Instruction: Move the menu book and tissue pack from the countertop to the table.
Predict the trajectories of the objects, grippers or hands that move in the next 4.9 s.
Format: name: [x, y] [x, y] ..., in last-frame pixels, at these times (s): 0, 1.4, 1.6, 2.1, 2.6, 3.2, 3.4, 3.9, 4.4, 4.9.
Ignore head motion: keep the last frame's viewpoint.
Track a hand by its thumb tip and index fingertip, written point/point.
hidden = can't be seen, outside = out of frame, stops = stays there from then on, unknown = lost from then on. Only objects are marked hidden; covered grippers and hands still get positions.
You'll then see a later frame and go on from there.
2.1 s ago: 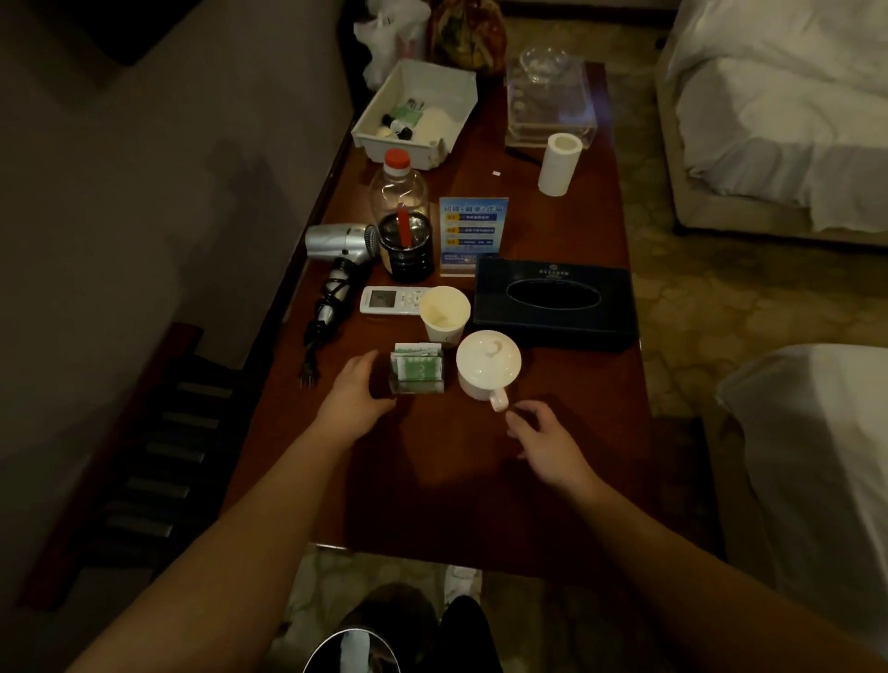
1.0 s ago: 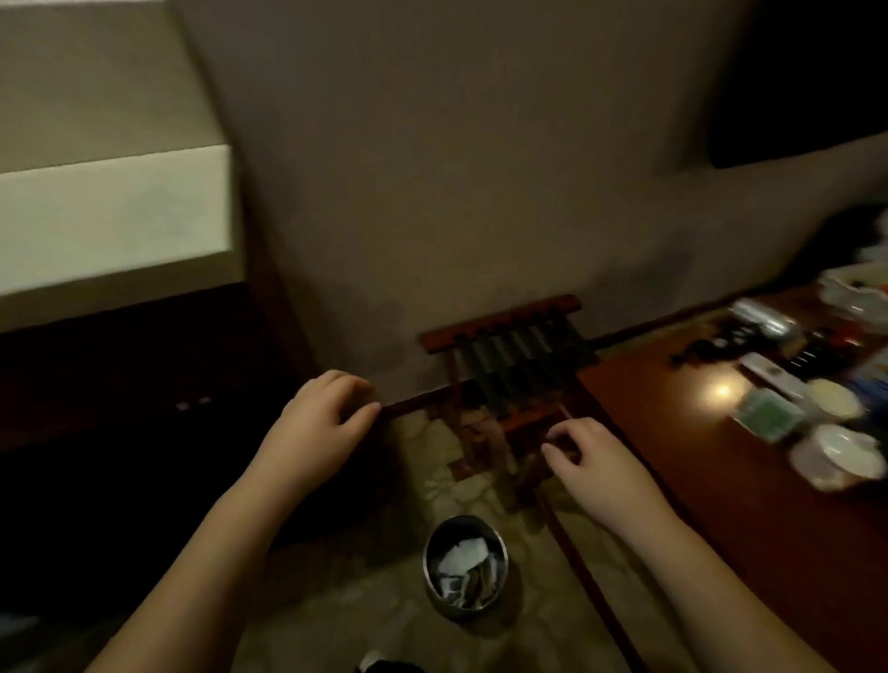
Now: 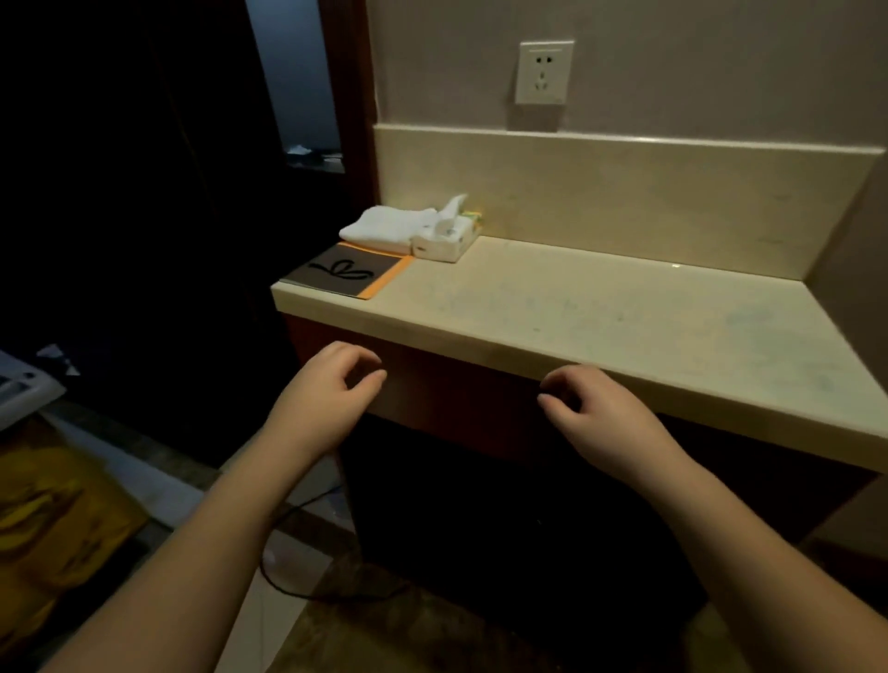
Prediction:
gray and orange menu book: [347, 271] [347, 271] [357, 269] [356, 270] [341, 258] [474, 350] [582, 409] outside outside hidden
white tissue pack: [447, 235] [446, 232] [447, 235] [443, 233] [463, 219] [650, 364] [782, 470] outside hidden hidden
left hand: [383, 365]/[383, 357] [337, 274]/[299, 256] [337, 273]/[302, 258] [333, 274]/[306, 270] [303, 267]/[293, 257] [411, 354]/[419, 345] [507, 400]/[514, 389] outside outside outside
right hand: [537, 392]/[537, 382] [447, 224]/[450, 233] [455, 234]/[459, 239] [442, 223]/[453, 230] [468, 214]/[462, 211] [661, 382]/[647, 368] [797, 493]/[788, 454] outside unknown

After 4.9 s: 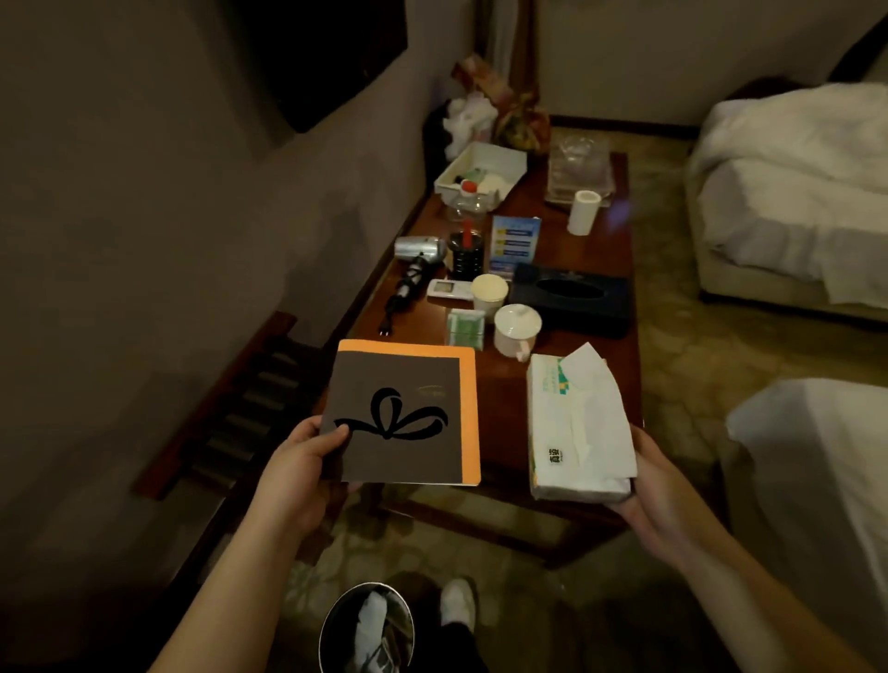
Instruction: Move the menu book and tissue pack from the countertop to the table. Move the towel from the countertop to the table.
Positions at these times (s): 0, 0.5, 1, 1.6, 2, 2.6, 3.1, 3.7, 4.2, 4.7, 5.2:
gray and orange menu book: [402, 412] [399, 378] [382, 380] stops
white tissue pack: [579, 426] [507, 394] [463, 376] [452, 380] stops
left hand: [346, 429]/[351, 425] [362, 380]/[363, 377] [348, 378]/[342, 376] [352, 383]/[336, 382] [348, 387]/[332, 382] [273, 475]/[268, 472] outside unknown
right hand: [607, 437]/[603, 413] [517, 401]/[532, 396] [465, 380]/[491, 382] [456, 390]/[477, 390] [465, 392]/[482, 397] [472, 419]/[472, 416] [112, 626]/[129, 599] unknown

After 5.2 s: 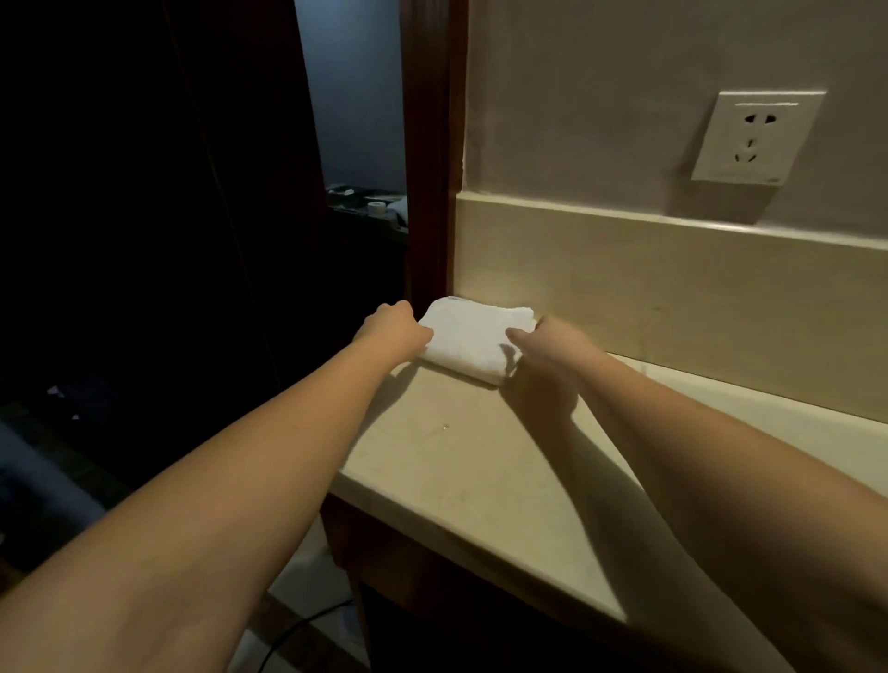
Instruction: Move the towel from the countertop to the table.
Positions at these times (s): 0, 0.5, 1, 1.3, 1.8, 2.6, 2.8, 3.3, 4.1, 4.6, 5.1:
folded white towel: [473, 337] [473, 339] [474, 342] [487, 337] [612, 614] hidden hidden hidden hidden hidden hidden
left hand: [424, 328]/[408, 316] [450, 336]/[423, 330] [453, 338]/[434, 333] [458, 344]/[448, 341] [530, 584]/[552, 528] unknown
right hand: [513, 331]/[528, 343] [498, 332]/[527, 341] [497, 335]/[515, 342] [512, 325]/[516, 334] [734, 598]/[686, 553] unknown

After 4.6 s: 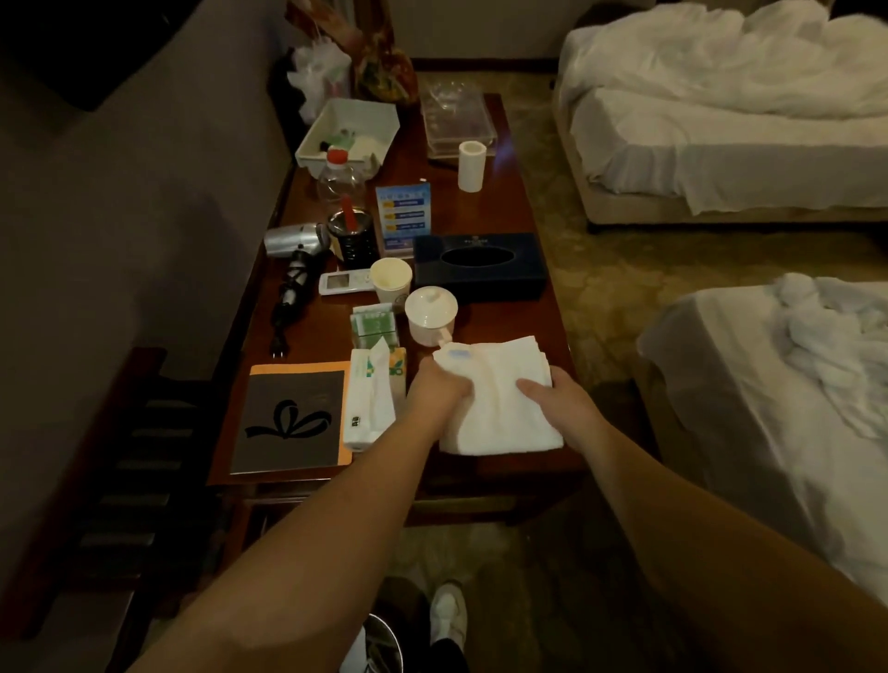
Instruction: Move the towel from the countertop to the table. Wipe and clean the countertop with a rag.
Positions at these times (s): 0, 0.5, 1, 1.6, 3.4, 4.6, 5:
folded white towel: [495, 397] [485, 392] [474, 391] [474, 391] [474, 391] [474, 391] hidden
brown rag: [198, 647] [198, 647] [198, 647] [198, 647] [173, 650] hidden hidden
left hand: [468, 384]/[443, 361] [452, 380]/[431, 373] [450, 398]/[428, 383] [317, 636]/[326, 637] [178, 630]/[183, 627] unknown
right hand: [519, 376]/[531, 371] [510, 376]/[535, 357] [529, 385]/[553, 362] [447, 534]/[447, 517] [196, 632]/[201, 633] unknown

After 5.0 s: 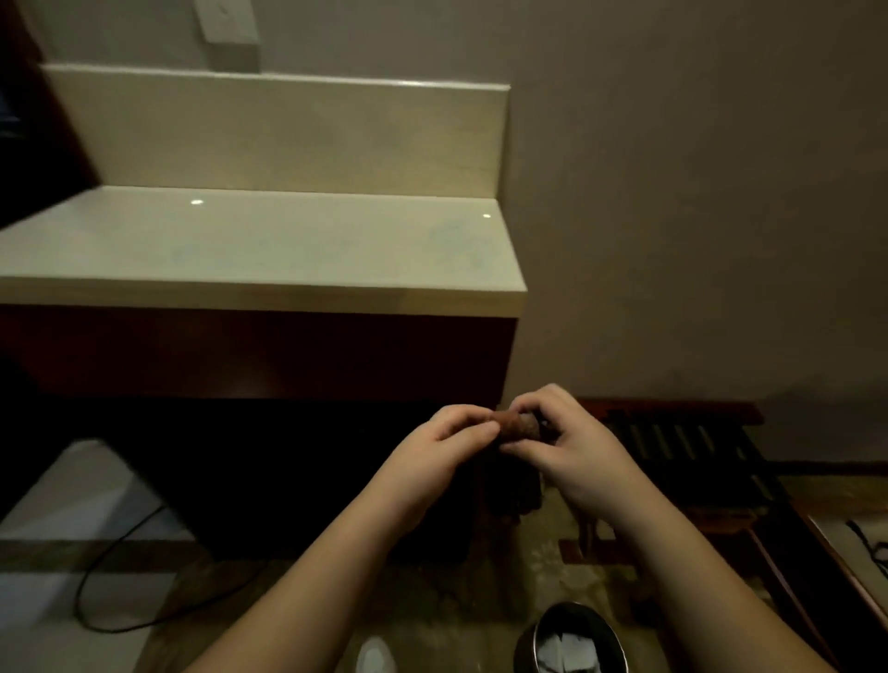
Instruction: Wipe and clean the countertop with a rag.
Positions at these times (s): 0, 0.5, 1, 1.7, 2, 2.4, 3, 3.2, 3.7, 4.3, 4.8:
brown rag: [515, 451] [264, 329] [142, 248] [157, 174] [136, 195] [117, 190] [125, 188] [96, 180] [92, 180] [71, 195] [63, 201]
left hand: [498, 425]/[504, 413] [280, 343]/[292, 323] [161, 259]/[166, 255] [30, 227]/[15, 226] [10, 233]/outside [9, 229]/outside [7, 227]/outside [4, 228]/outside [2, 228]/outside [1, 228]/outside outside
right hand: [499, 440]/[499, 418] [266, 311]/[274, 291] [145, 248]/[151, 236] [140, 165]/[145, 156] [130, 193]/[136, 185] [128, 187]/[134, 189] [126, 183]/[139, 185] [102, 174]/[110, 176] [98, 183]/[107, 184] [82, 196]/[91, 197] [77, 203]/[84, 205]

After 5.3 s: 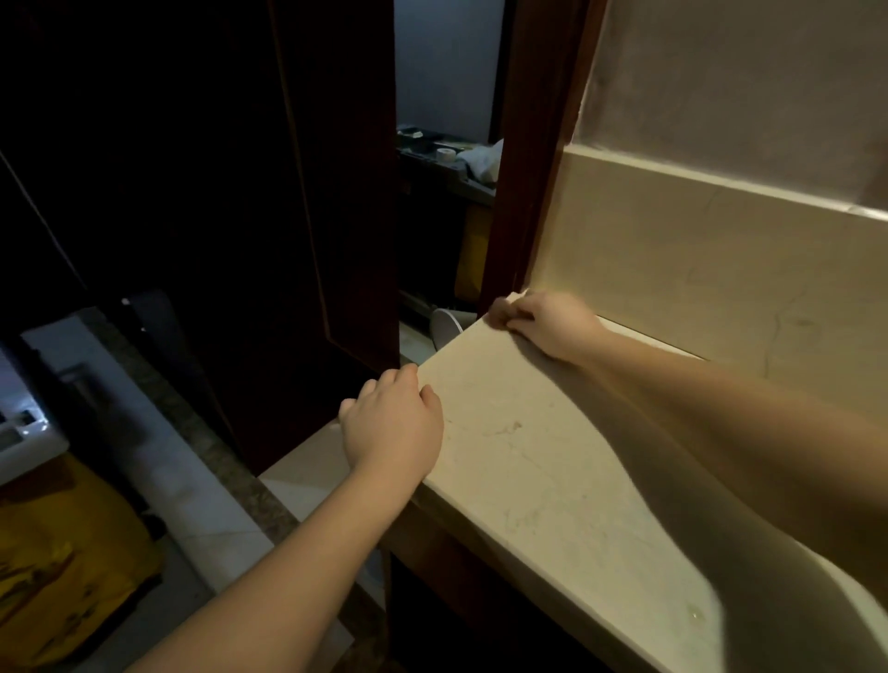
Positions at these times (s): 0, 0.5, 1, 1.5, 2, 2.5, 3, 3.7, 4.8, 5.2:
brown rag: [499, 314] [489, 308] [446, 346] [475, 327] [413, 379] [403, 363] [381, 426] [376, 422] [432, 463] [440, 420]
left hand: [421, 378]/[411, 364] [420, 378]/[410, 364] [405, 379]/[400, 363] [395, 382]/[390, 360] [378, 402]/[377, 394] [427, 473]/[373, 396] [419, 481]/[375, 405] [415, 479]/[375, 408] [381, 399]/[388, 393] [382, 400]/[390, 394]
right hand: [512, 320]/[518, 323] [494, 309]/[497, 311] [455, 353]/[449, 353] [480, 331]/[480, 330] [423, 381]/[416, 374] [408, 366]/[405, 360] [391, 437]/[380, 424] [384, 429]/[376, 416] [441, 470]/[443, 457] [440, 432]/[455, 420]

